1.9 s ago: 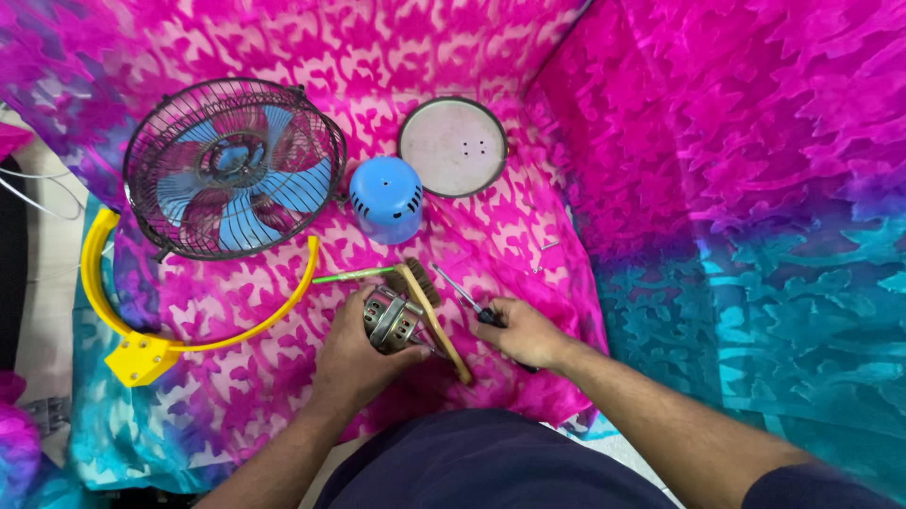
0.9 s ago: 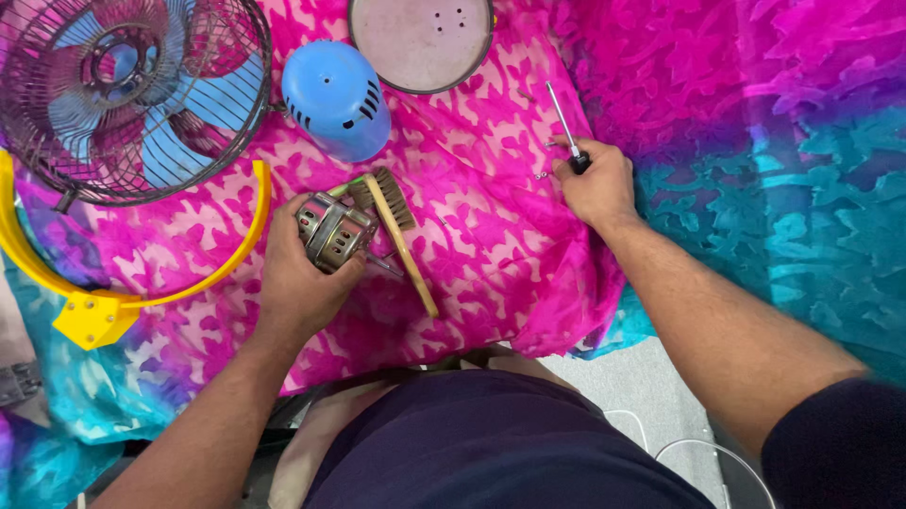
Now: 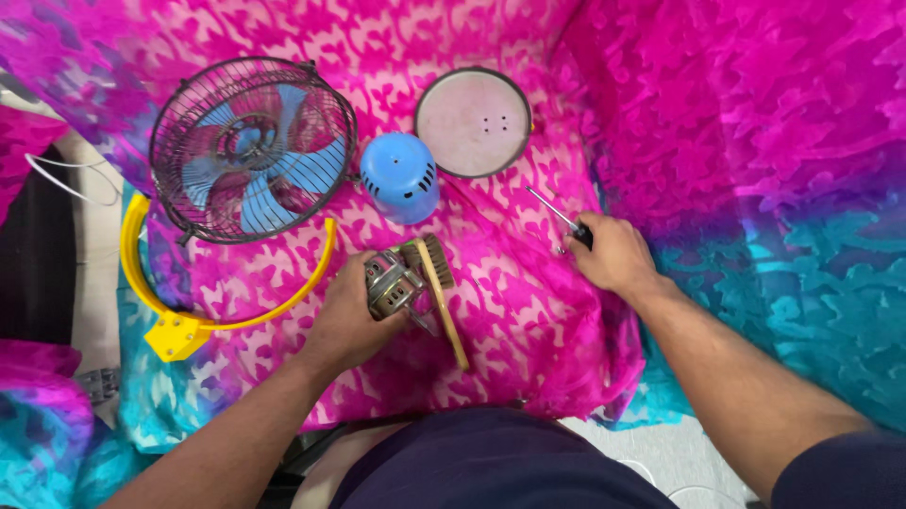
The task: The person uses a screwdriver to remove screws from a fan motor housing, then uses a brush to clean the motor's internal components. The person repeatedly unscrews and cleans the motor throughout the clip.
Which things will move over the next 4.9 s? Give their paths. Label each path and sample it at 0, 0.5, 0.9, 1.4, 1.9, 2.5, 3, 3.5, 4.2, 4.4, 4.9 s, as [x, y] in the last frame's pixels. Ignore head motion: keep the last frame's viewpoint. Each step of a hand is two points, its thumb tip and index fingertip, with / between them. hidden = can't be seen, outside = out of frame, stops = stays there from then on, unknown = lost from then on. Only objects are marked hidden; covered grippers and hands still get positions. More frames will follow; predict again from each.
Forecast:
black-handled screwdriver: [582, 233] [578, 235] [585, 231] [591, 217] [505, 232] [460, 245] [479, 247] [504, 248] [466, 261] [469, 269] [449, 241]
wooden brush: [440, 298] [440, 298] [440, 298] [440, 298] [440, 298] [440, 298] [440, 298] [440, 298] [445, 293] [445, 295] [394, 254]
left hand: [403, 313]/[373, 255] [405, 310]/[372, 249] [401, 308]/[371, 250] [403, 308]/[368, 250] [439, 261]/[434, 236] [421, 255]/[426, 254] [403, 262]/[414, 267] [359, 258]/[371, 273] [357, 253]/[372, 260] [358, 257]/[374, 261] [351, 262]/[367, 260]
right hand: [566, 242]/[577, 233] [561, 240]/[573, 220] [565, 240]/[578, 243] [571, 217]/[579, 218] [479, 236]/[477, 238] [433, 250]/[436, 260] [450, 258]/[445, 245] [471, 252]/[478, 256] [435, 255]/[440, 268] [440, 269]/[443, 275] [414, 242]/[416, 253]

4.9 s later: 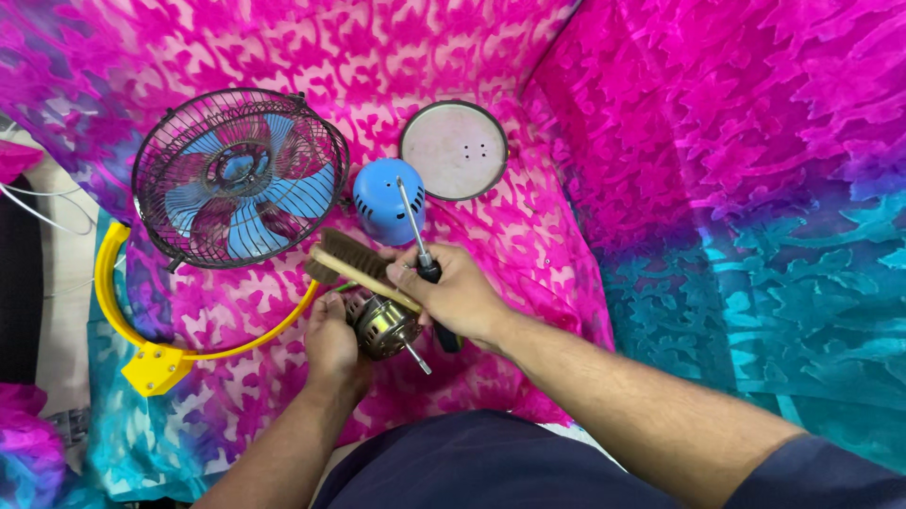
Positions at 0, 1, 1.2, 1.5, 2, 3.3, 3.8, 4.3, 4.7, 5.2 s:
metal fan motor: [382, 324] [353, 188] [351, 187] [346, 186] [344, 231] [401, 310] [403, 303] [410, 293] [416, 289] [420, 289]
black-handled screwdriver: [428, 267] [461, 230] [459, 223] [457, 224] [441, 289] [468, 299] [475, 295] [484, 282] [499, 267] [477, 268]
wooden brush: [377, 280] [406, 256] stops
left hand: [331, 293]/[346, 291] [269, 185]/[303, 159] [267, 189]/[299, 164] [267, 186]/[309, 151] [257, 191]/[282, 191] [389, 302]/[384, 302] [387, 297]/[380, 299] [403, 290]/[399, 288] [404, 281]/[399, 275] [412, 284]/[404, 283]
right hand: [394, 269]/[396, 280] [431, 214]/[419, 227] [425, 207]/[413, 222] [430, 200]/[414, 213] [407, 252]/[398, 273] [435, 298]/[440, 309] [444, 292]/[446, 306] [456, 278]/[453, 285] [470, 261]/[470, 272] [448, 274]/[442, 270]

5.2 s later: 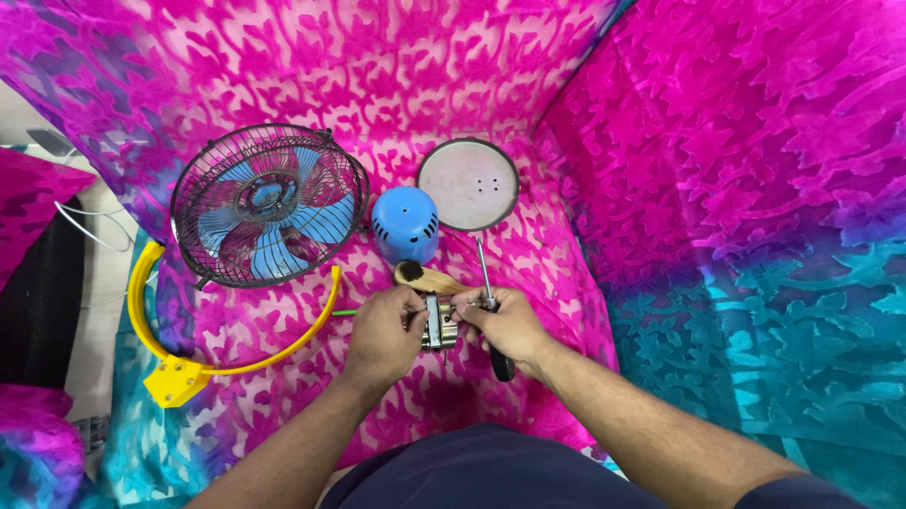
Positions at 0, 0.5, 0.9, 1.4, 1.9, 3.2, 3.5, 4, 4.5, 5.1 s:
metal fan motor: [436, 322] [439, 321] [437, 328] [431, 327] [432, 327] [413, 341] [419, 346] [419, 349] [418, 352] [417, 358]
black-handled screwdriver: [490, 304] [481, 301] [489, 310] [486, 307] [487, 307] [436, 301] [452, 304] [458, 313] [462, 317] [451, 323]
left hand: [427, 317]/[419, 316] [434, 320]/[430, 312] [420, 317]/[420, 306] [411, 306]/[404, 302] [418, 312]/[409, 313] [396, 313]/[400, 319] [402, 319]/[401, 321] stops
right hand: [462, 308]/[455, 304] [450, 307]/[454, 311] [458, 310]/[458, 313] [457, 307]/[455, 308] [460, 310]/[458, 310] [430, 318]/[424, 315] [437, 319]/[433, 318] [441, 333]/[435, 329] [434, 332]/[428, 317] [426, 337]/[424, 332]

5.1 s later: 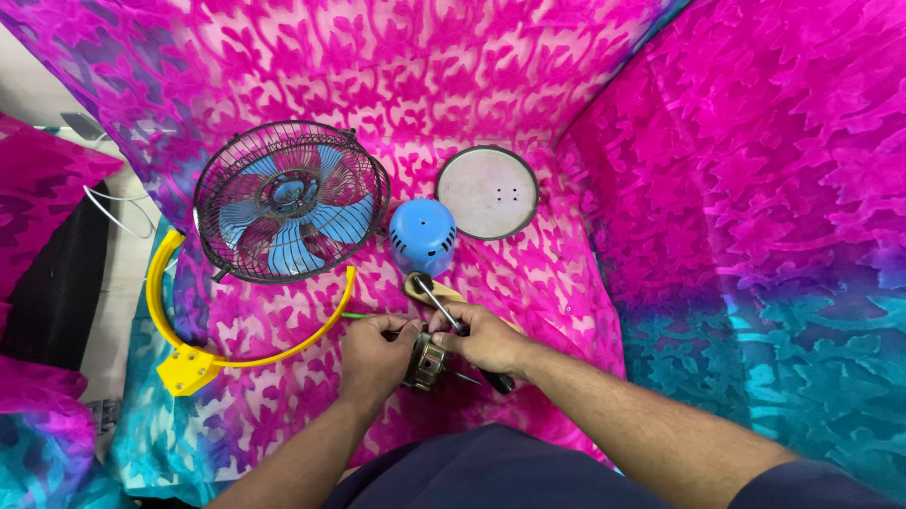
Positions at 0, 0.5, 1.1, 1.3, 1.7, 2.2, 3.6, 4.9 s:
metal fan motor: [423, 362] [422, 361] [418, 363] [417, 364] [422, 362] [415, 355] [402, 320] [410, 320]
black-handled screwdriver: [460, 329] [460, 329] [454, 328] [453, 329] [455, 329] [455, 333] [445, 324] [478, 343]
left hand: [414, 324]/[412, 328] [412, 324]/[410, 330] [404, 330]/[405, 336] [404, 328]/[404, 334] [420, 341]/[405, 334] [422, 342]/[399, 334] [411, 322]/[382, 314] [403, 314]/[392, 312]
right hand: [434, 342]/[431, 337] [435, 342]/[432, 336] [427, 339]/[427, 339] [426, 342]/[426, 340] [427, 340]/[426, 337] [424, 337]/[424, 328] [421, 327]/[416, 313] [477, 360]/[453, 329]

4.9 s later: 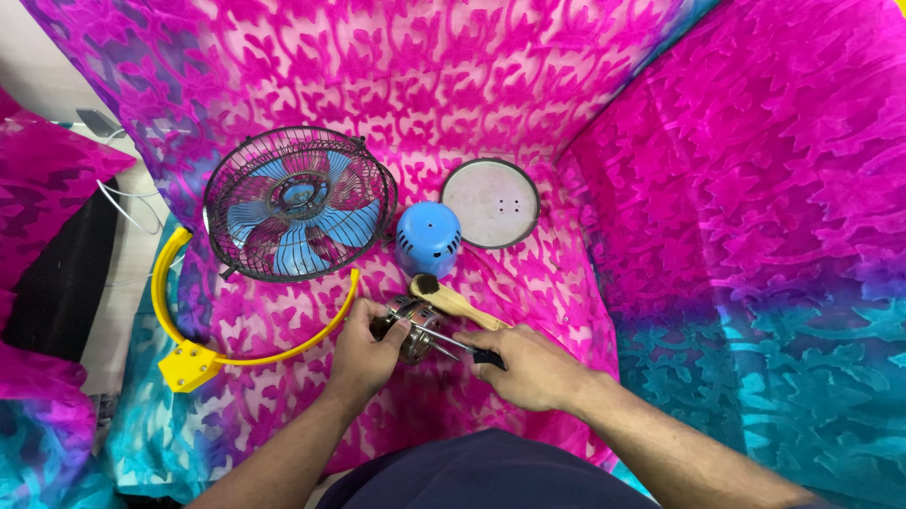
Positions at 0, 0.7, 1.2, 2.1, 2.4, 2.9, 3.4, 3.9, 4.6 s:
right hand: [476, 370]/[454, 339] [472, 370]/[455, 333] [478, 377]/[459, 345] [472, 377]/[458, 346] [477, 379]/[461, 349] [478, 382]/[462, 351] [477, 376]/[460, 346] [478, 379]/[462, 349] [469, 368]/[475, 361]

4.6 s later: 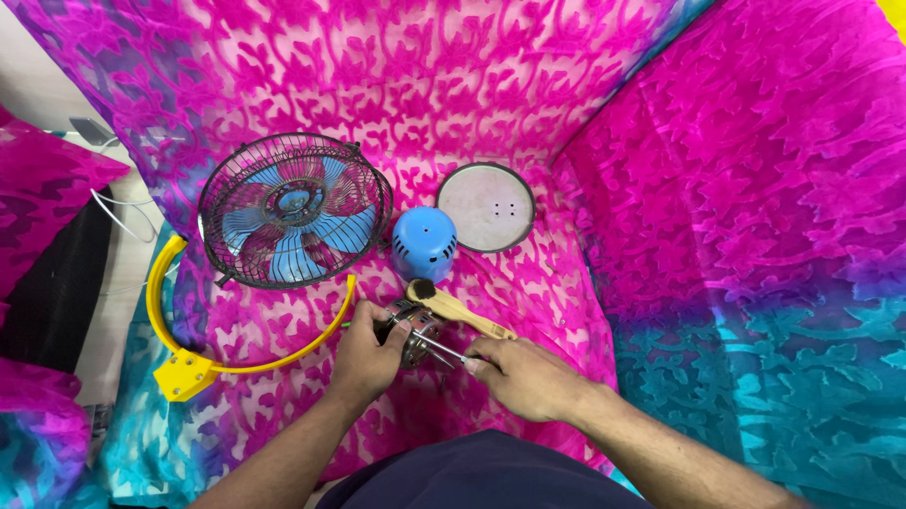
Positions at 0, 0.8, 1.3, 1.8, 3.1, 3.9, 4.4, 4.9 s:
left hand: [406, 322]/[391, 322] [388, 312]/[393, 320] stops
right hand: [466, 369]/[472, 363] [476, 382]/[490, 366] [474, 368]/[484, 367] [473, 371]/[495, 379] [476, 382]/[496, 373] [478, 381]/[495, 372] [480, 379]/[497, 368] [480, 378]/[495, 354]

